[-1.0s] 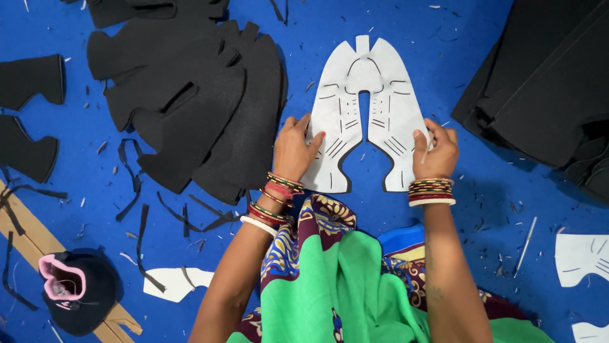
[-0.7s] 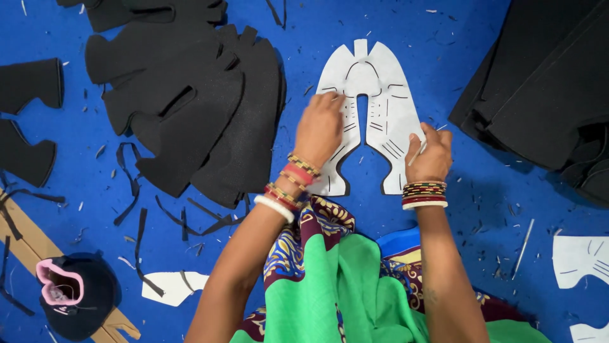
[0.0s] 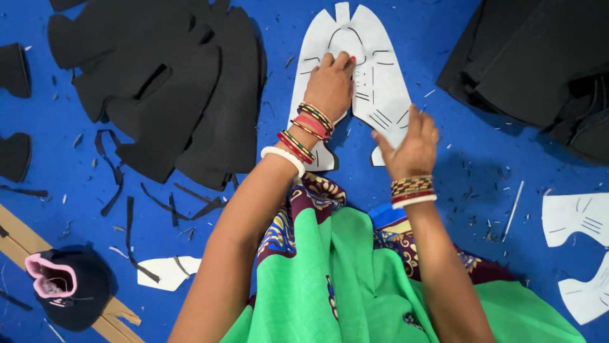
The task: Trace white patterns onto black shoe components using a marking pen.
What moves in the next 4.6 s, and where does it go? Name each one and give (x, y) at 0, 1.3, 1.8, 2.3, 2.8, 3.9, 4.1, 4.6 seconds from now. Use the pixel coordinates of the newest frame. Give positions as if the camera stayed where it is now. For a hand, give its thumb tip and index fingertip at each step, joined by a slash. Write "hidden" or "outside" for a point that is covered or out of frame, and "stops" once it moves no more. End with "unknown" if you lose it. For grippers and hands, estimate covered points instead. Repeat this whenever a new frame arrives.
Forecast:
white marking pen: (404, 115) (384, 50) (378, 36) (401, 32) (406, 31) (377, 40) (366, 17) (342, 21)
left hand: (351, 84)/(353, 61) (367, 106)/(353, 56) stops
right hand: (382, 131)/(414, 108) (366, 60)/(364, 56) (370, 47)/(367, 46) (380, 43)/(381, 41) (387, 45)/(387, 43) (365, 44)/(364, 43) (347, 34)/(347, 31) (329, 43)/(331, 38)

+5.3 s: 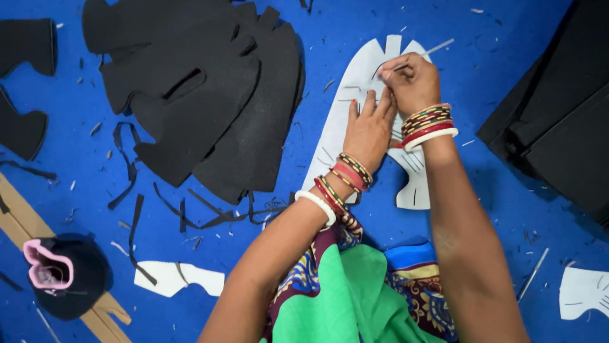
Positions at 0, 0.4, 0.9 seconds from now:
white marking pen: (417, 57) (415, 65) (397, 84)
left hand: (400, 144)/(392, 95) (366, 165)/(363, 127) (360, 147)/(369, 132)
right hand: (388, 70)/(390, 66) (383, 79)/(386, 74) (380, 93)/(378, 92)

